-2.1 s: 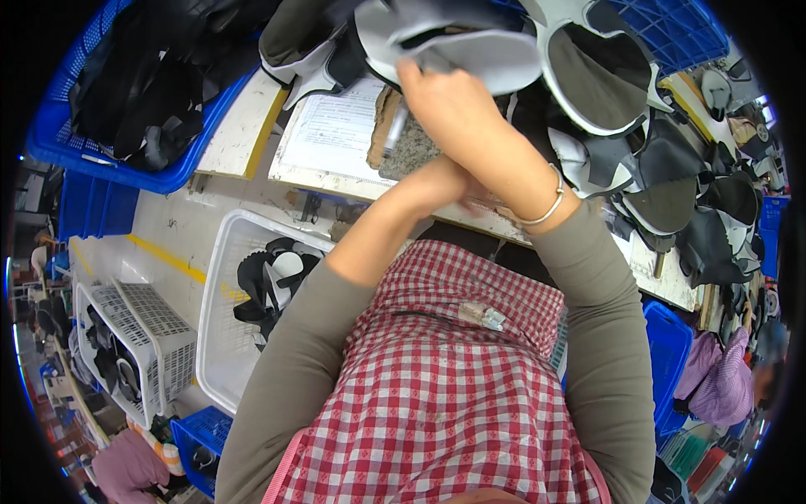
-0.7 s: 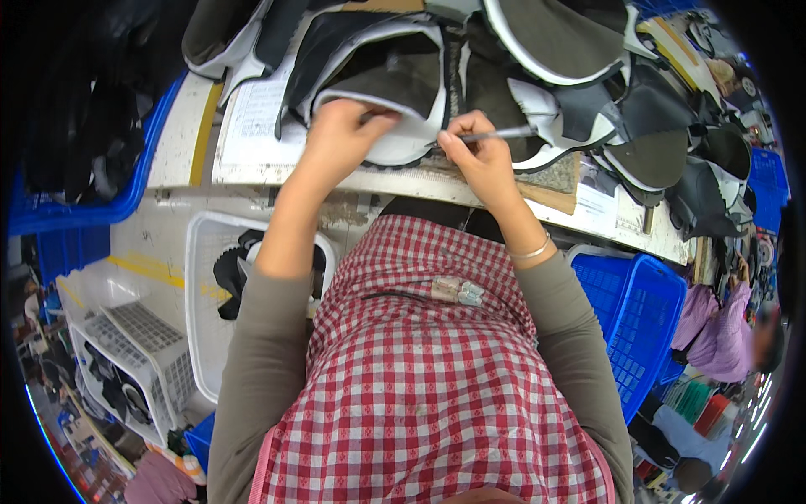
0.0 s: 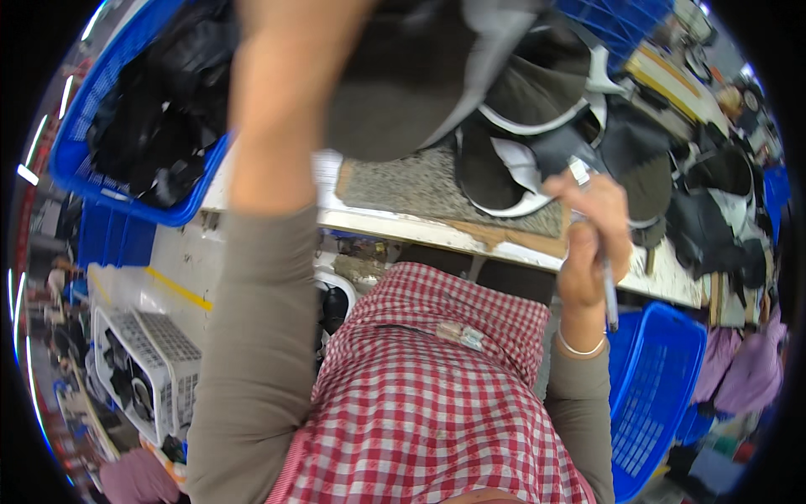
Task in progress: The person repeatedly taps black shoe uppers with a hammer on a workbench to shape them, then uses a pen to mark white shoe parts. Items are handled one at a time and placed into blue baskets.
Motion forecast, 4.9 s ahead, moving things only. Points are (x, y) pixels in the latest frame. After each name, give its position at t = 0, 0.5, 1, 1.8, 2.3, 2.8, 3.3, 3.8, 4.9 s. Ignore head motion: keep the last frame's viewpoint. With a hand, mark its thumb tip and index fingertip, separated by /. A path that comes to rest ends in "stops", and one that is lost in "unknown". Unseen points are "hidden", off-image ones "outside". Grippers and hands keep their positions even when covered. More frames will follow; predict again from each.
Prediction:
silver pen: (608, 280) (591, 146) (612, 177) (493, 195) (484, 203) (492, 199) (526, 233) (658, 241) (657, 109)
black shoe upper with white and olive lining: (422, 69) (567, 89) (572, 108) stops
black shoe upper with white and olive lining: (294, 87) (302, 75) (274, 94) (398, 152) (399, 155) (400, 150) (411, 150) hidden (609, 93)
black leather shoe upper: hidden (368, 65) (368, 65) (368, 65) (368, 65) (368, 65) (368, 65) hidden (287, 120)
left hand: outside (268, 78)/(263, 51) (250, 68)/(256, 59) (416, 224)/(410, 206) (430, 186)/(420, 172) (430, 196)/(424, 172) (377, 140)/(361, 111) unknown
right hand: (569, 215)/(568, 191) (572, 113)/(570, 98) (602, 144)/(595, 127) (472, 177)/(454, 172) (452, 193)/(464, 199) (461, 193)/(471, 199) (493, 215)/(492, 217) (639, 152)/(646, 111) (653, 76)/(657, 59)

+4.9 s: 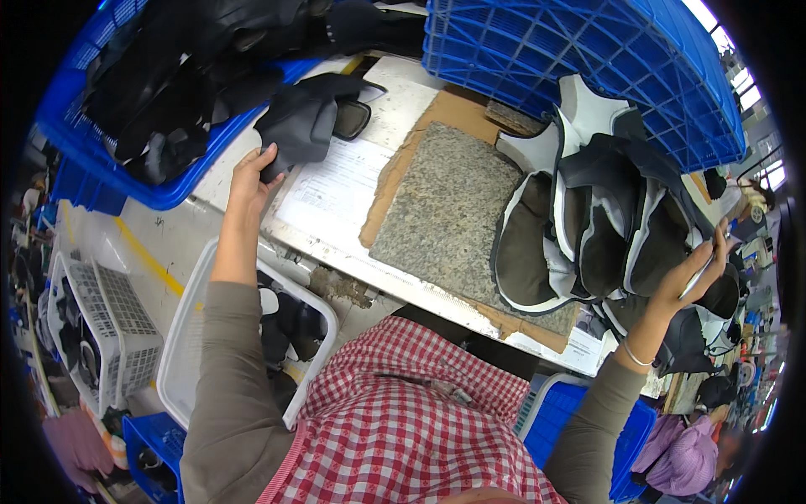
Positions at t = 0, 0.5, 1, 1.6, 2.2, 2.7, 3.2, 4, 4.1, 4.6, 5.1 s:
silver pen: (699, 270) (485, 235) (467, 216) (463, 220) (461, 223) (458, 218) (458, 219) (457, 220) (456, 219) (460, 221) (457, 215)
black leather shoe upper: (315, 120) (351, 154) stops
black shoe upper with pale lining: (378, 25) (378, 25) (396, 28) (357, 2) (384, 29) (376, 37) (385, 0) outside outside (398, 1) hidden
left hand: (279, 143)/(280, 146) (450, 242)/(449, 248) (369, 29)/(340, 25) outside (380, 27)/(369, 13) (347, 22)/outside outside (390, 20)/outside (384, 27)/(392, 2) (368, 43)/(372, 21) (234, 31)/(236, 14)
right hand: (711, 245)/(719, 226) (464, 216)/(469, 202) (446, 213)/(455, 196) (444, 218)/(450, 198) (445, 217)/(449, 199) (444, 219)/(447, 198) (446, 220)/(446, 200) (448, 221)/(446, 200) (449, 219)/(445, 199) (453, 219)/(448, 201) (452, 213)/(446, 194)

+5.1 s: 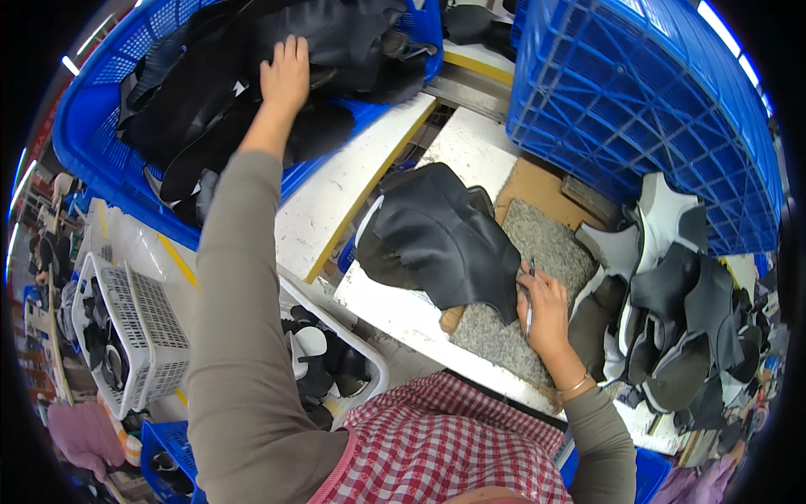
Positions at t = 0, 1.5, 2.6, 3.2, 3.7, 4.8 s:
silver pen: (530, 300) (586, 386) (568, 348) stops
black leather shoe upper: (330, 35) (535, 265) (522, 266) stops
left hand: (297, 63)/(298, 42) (524, 347)/(535, 313) (537, 314)/(527, 290) stops
right hand: (525, 296)/(523, 279) (571, 360)/(569, 350) (540, 336)/(548, 342) (536, 333)/(545, 338) (539, 332)/(548, 337) (545, 331)/(552, 339)

